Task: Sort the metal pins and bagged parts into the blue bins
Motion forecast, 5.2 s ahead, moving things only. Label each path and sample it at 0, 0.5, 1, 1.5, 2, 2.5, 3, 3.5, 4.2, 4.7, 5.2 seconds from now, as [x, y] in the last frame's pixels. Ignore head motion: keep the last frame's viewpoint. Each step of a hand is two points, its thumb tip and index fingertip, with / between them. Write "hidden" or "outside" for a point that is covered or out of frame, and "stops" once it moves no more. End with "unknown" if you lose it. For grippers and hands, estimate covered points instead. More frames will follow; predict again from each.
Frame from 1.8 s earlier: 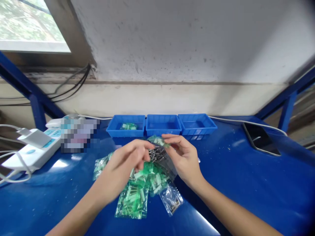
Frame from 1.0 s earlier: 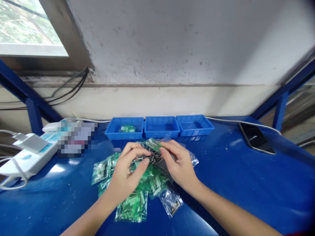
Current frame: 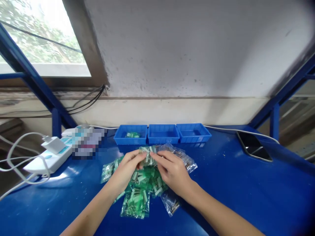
green bag of screws and anchors: [147, 155] [142, 173] [142, 173] [142, 173] [142, 173] [142, 173] [142, 173] [142, 173] [142, 173] [142, 172] [146, 149]
silver metal pin: hidden hidden hidden [152, 156] [152, 160] [197, 126] [179, 132] stops
silver metal pin: hidden hidden hidden hidden hidden hidden hidden [148, 154] [151, 155] [190, 127] [183, 130]
left hand: [146, 151]/[147, 160] [145, 150]/[147, 148] [141, 157]/[141, 162] [146, 155]/[149, 156] [147, 155]/[146, 168] [145, 155]/[148, 156] [144, 160]/[146, 163] [143, 153]/[144, 158] [146, 157]/[145, 165] [147, 175]/[149, 172] [139, 152]/[141, 152]
right hand: [160, 162]/[148, 155] [166, 151]/[161, 147] [163, 153]/[160, 153] [159, 160]/[155, 158] [158, 162]/[155, 158] [207, 129]/[200, 132] [193, 129]/[196, 125] [157, 161]/[155, 153] [158, 162]/[156, 157] [192, 130]/[197, 125] [164, 148]/[157, 153]

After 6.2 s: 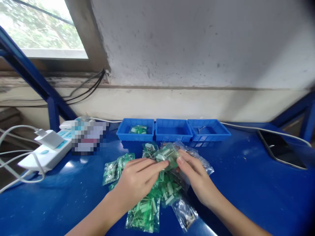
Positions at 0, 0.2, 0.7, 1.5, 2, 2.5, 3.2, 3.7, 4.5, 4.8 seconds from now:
green bag of screws and anchors: [166, 155] [167, 154] [135, 122] [138, 129] stops
silver metal pin: hidden hidden hidden hidden [165, 157] [166, 160] [210, 130] stops
left hand: [158, 167]/[170, 164] [162, 168]/[168, 168] [133, 129]/[135, 122] [160, 158]/[162, 159] [159, 154]/[158, 162] [159, 156]/[158, 165] [161, 168]/[158, 169] [156, 166]/[155, 169] [159, 160]/[159, 165] [159, 159]/[158, 166]
right hand: [174, 158]/[168, 166] [176, 160]/[166, 153] [175, 165]/[167, 153] [174, 158]/[168, 157] [174, 161]/[170, 161] [173, 165]/[169, 162] [188, 142]/[189, 134] [173, 158]/[170, 151] [173, 162]/[170, 162] [172, 165]/[170, 157]

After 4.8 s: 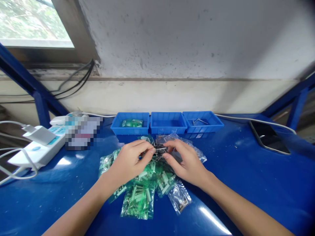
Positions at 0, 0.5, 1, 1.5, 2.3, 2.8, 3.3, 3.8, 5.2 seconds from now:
silver metal pin: [160, 150] [162, 152] [202, 121] hidden hidden hidden hidden hidden hidden
silver metal pin: hidden hidden hidden hidden [161, 154] [159, 152] [208, 110] hidden hidden
left hand: [153, 150]/[152, 157] [153, 150]/[154, 155] [144, 157]/[147, 159] [149, 156]/[149, 159] [156, 157]/[159, 155] [153, 150]/[153, 160] [139, 155]/[137, 157] [146, 147]/[149, 143] [155, 152]/[161, 151]
right hand: [166, 155]/[164, 148] [166, 156]/[163, 152] [208, 119]/[219, 110] [164, 155]/[160, 146] [168, 151]/[167, 154] [167, 154]/[164, 154] [215, 113]/[219, 110] [166, 150]/[163, 142] [158, 161]/[159, 165]

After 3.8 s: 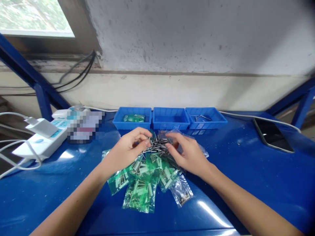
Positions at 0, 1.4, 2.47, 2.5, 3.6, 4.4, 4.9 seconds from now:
left hand: [149, 141]/[152, 138] [158, 147]/[164, 146] [155, 145]/[156, 148] [156, 146]/[157, 147] [139, 154]/[140, 155] [152, 144]/[157, 142] [153, 146]/[154, 152]
right hand: [169, 145]/[166, 137] [161, 155]/[161, 160] [168, 148]/[166, 150] [169, 148]/[166, 150] [178, 137]/[174, 132] [165, 152]/[162, 153] [164, 153]/[162, 147]

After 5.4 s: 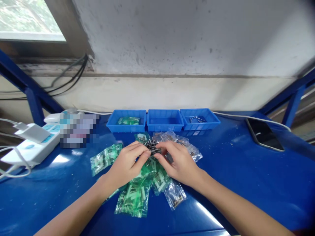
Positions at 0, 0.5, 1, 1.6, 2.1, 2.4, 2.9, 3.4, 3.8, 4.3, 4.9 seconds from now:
silver metal pin: [154, 151] [154, 152] [197, 118] hidden hidden hidden hidden hidden hidden hidden hidden
silver metal pin: hidden hidden hidden [151, 157] [152, 155] [154, 155] [155, 154] [152, 153] [154, 157] [153, 156] [208, 108]
left hand: [148, 151]/[148, 159] [148, 152]/[149, 162] [136, 157]/[135, 159] [146, 153]/[151, 157] [150, 157]/[153, 154] [148, 154]/[146, 162] [147, 154]/[148, 156] [148, 154]/[149, 153] [147, 155]/[147, 160] [146, 153]/[146, 159] [140, 154]/[141, 154]
right hand: [158, 155]/[156, 149] [159, 154]/[156, 151] [201, 118]/[209, 111] [156, 160]/[154, 159] [159, 155]/[158, 158] [157, 160]/[156, 151] [158, 159]/[157, 153] [161, 155]/[159, 156] [160, 159]/[159, 160] [161, 158]/[158, 158] [215, 112]/[220, 109]

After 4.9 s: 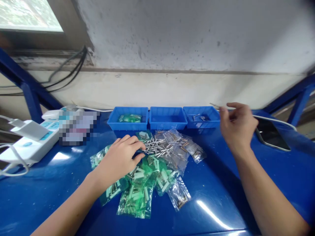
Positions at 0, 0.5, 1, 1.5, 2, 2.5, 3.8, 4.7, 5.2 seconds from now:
silver metal pin: hidden [154, 152] [156, 154] [157, 153] [156, 153] [160, 154] [156, 155] [207, 112] hidden
left hand: [143, 153]/[144, 152] [149, 151]/[151, 154] [151, 152]/[153, 155] [152, 154]/[153, 151] [154, 156]/[156, 152] [151, 153]/[152, 156] [153, 157]/[156, 152] [136, 146]/[141, 143] [139, 143]/[138, 145]
right hand: [223, 109]/[228, 107] [160, 157]/[157, 152] [161, 156]/[160, 154] [164, 155]/[163, 156] [166, 153]/[165, 153] [164, 159]/[163, 151] [165, 158]/[162, 157] [214, 113]/[233, 99] [175, 138]/[179, 127]

